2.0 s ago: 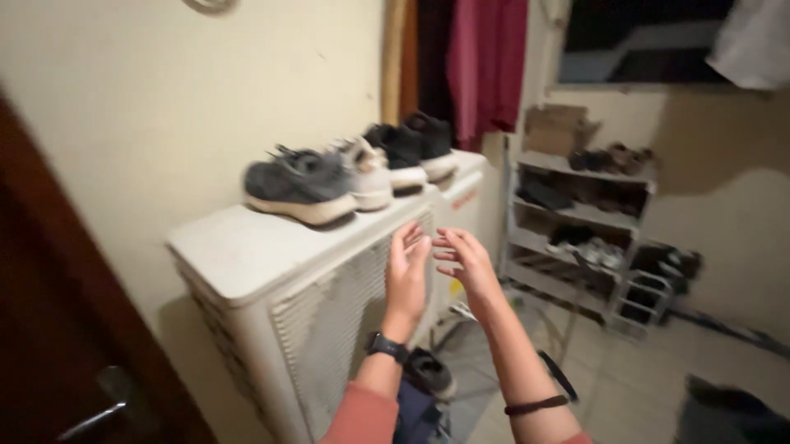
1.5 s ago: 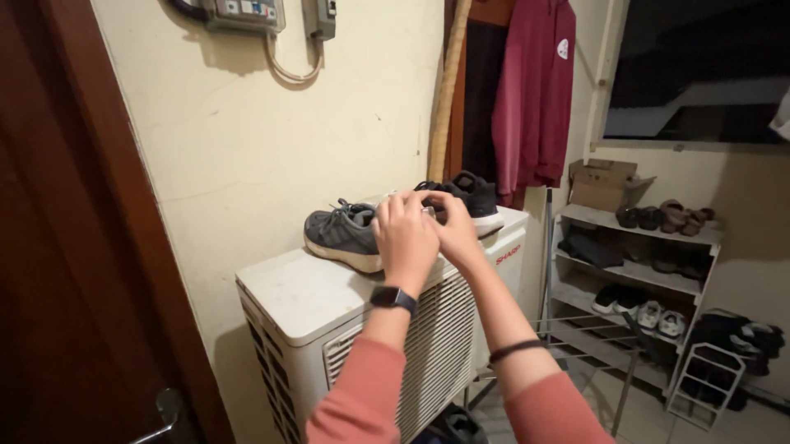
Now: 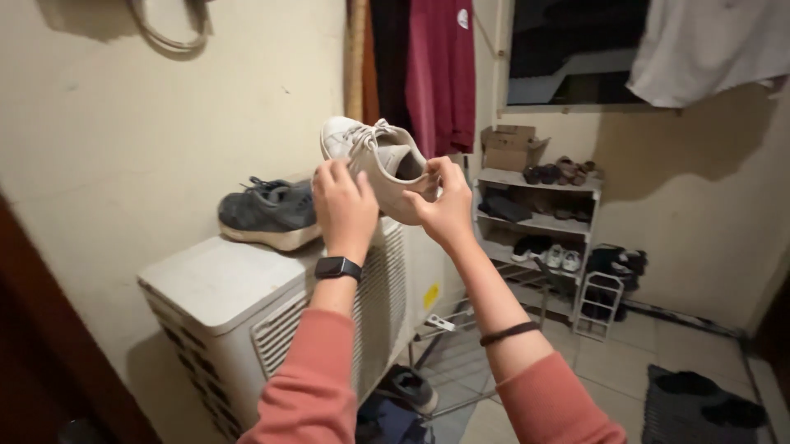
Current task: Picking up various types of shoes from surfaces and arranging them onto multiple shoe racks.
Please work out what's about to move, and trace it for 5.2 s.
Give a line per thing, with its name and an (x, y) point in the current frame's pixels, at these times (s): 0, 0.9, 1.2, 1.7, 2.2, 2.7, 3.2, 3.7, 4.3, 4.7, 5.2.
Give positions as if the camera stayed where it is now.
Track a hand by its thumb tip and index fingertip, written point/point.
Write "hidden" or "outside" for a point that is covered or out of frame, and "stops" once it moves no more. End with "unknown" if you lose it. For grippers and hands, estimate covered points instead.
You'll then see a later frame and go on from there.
white sneaker: (380, 166) (531, 354) (516, 437) outside outside outside outside outside outside stops
left hand: (364, 175)/(348, 160) (517, 330)/(510, 327) (501, 408)/(493, 403) outside outside outside outside outside outside outside outside
right hand: (407, 194)/(428, 171) (566, 402)/(569, 380) outside/(551, 441) outside outside outside outside outside outside outside (483, 434)/(478, 424)

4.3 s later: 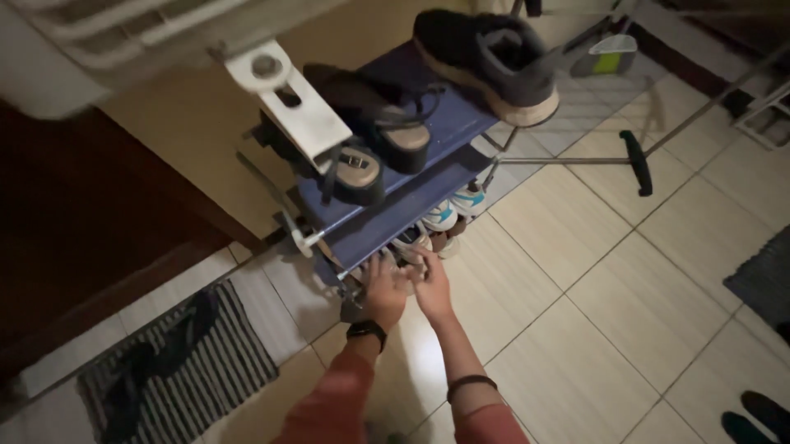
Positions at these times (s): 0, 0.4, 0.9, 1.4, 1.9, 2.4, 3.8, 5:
left hand: (404, 272)/(387, 252) (446, 263)/(430, 252) (639, 116)/(596, 116) unknown
right hand: (405, 270)/(413, 248) (479, 252)/(478, 236) outside/(779, 82) unknown

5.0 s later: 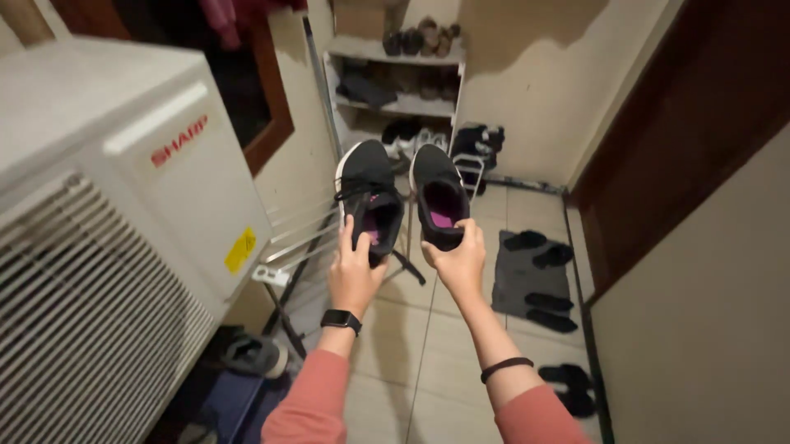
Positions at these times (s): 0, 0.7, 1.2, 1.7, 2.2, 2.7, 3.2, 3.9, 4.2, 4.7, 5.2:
black sneaker with purple insole: (368, 200) (346, 332) (320, 390) (280, 424) outside outside outside stops
black sneaker with purple insole: (438, 197) (401, 318) (369, 362) (319, 390) (279, 413) outside outside outside stops
left hand: (385, 257)/(368, 238) (375, 381)/(350, 373) (353, 432)/(328, 430) outside outside outside outside outside outside (220, 406)/(194, 400) (56, 314)/(3, 298)
right hand: (424, 245)/(456, 226) (399, 372)/(423, 356) (376, 410)/(397, 389) (343, 431)/(350, 407) outside/(312, 422) outside outside outside/(237, 424) (253, 429)/(254, 408) (250, 357)/(252, 342) (108, 260)/(106, 247)

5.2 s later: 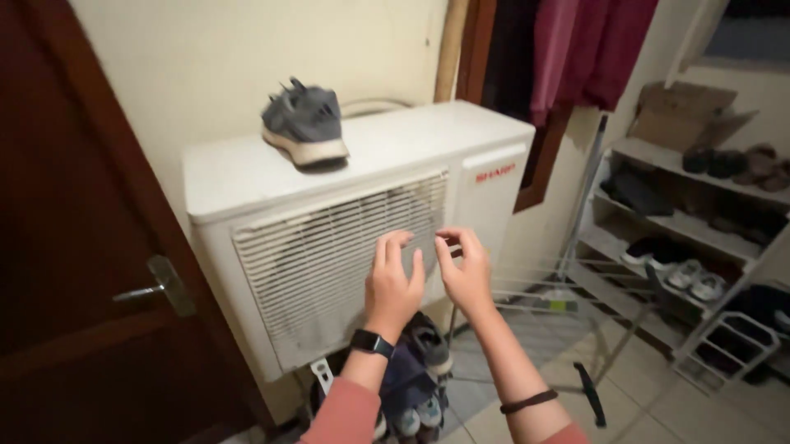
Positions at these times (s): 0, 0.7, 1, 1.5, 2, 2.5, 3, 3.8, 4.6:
gray running shoe: (304, 126) (313, 110) (332, 104) (419, 75) (554, 155) (540, 275) (490, 374) (417, 416) (416, 416)
gray running shoe: (430, 345) (430, 345) (430, 345) (430, 345) (430, 345) (430, 345) (430, 345) (429, 341) (471, 398)
left hand: (419, 252)/(408, 235) (345, 116)/(314, 90) (337, 101)/(321, 80) (437, 96)/(422, 75) (552, 183)/(548, 167) (552, 306)/(535, 285) (501, 400)/(484, 372) (425, 437)/(412, 416) outside/(424, 431)
right hand: (439, 240)/(440, 234) (340, 80)/(345, 60) (321, 91)/(329, 64) (423, 82)/(438, 69) (546, 176)/(574, 164) (561, 271)/(564, 284) (498, 360)/(508, 369) (431, 360)/(433, 349) outside/(491, 429)

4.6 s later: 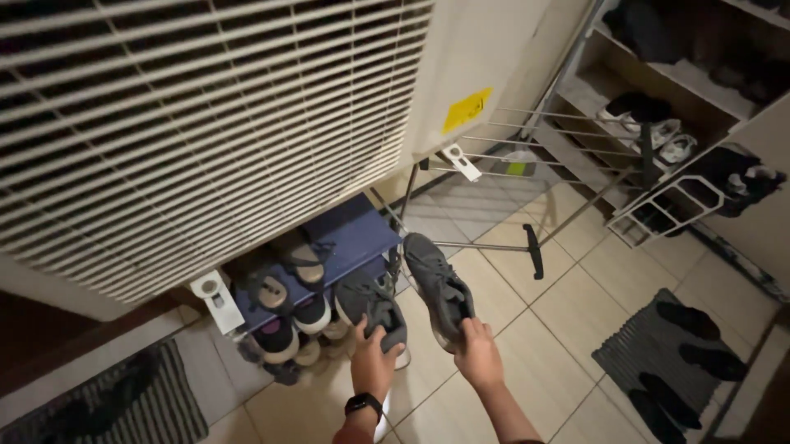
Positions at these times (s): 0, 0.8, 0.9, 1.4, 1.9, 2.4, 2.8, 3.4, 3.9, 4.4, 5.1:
gray running shoe: (373, 314) (363, 295) (363, 293) (356, 289) (362, 289) (373, 298) (373, 298) hidden hidden hidden hidden
gray running shoe: (438, 290) (392, 279) (387, 275) (382, 275) (385, 279) (402, 276) (402, 276) hidden hidden hidden hidden
left hand: (403, 347)/(384, 332) (380, 312)/(364, 300) (375, 306)/(360, 294) (369, 295)/(353, 283) (372, 296)/(347, 275) (421, 351)/(424, 342) (539, 355)/(531, 317) outside/(786, 188) outside outside outside
right hand: (463, 347)/(462, 328) (401, 301)/(400, 293) (396, 294)/(394, 285) (385, 290)/(383, 274) (385, 291)/(384, 268) (462, 324)/(461, 317) (583, 334)/(590, 321) outside outside outside outside

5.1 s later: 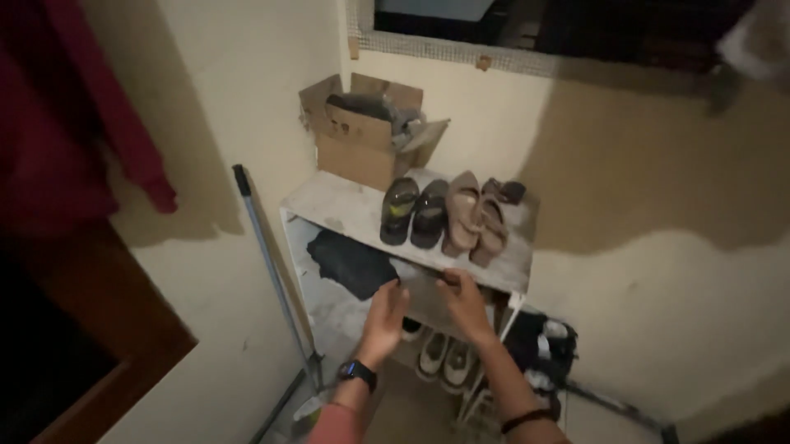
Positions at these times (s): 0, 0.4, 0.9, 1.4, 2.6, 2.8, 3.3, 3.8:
dark loafer with yellow label: (397, 210) (404, 219) (397, 222) (383, 222) (334, 346) (318, 397) outside outside
dark loafer: (430, 213) (434, 220) (429, 221) (430, 219) (415, 352) (409, 419) outside outside
left hand: (405, 293)/(394, 278) (412, 247)/(395, 230) (407, 247)/(394, 229) (377, 230)/(369, 221) outside outside outside unknown
right hand: (439, 280)/(445, 269) (420, 243)/(439, 222) (409, 249)/(433, 228) (420, 228)/(443, 211) outside/(435, 430) outside outside unknown

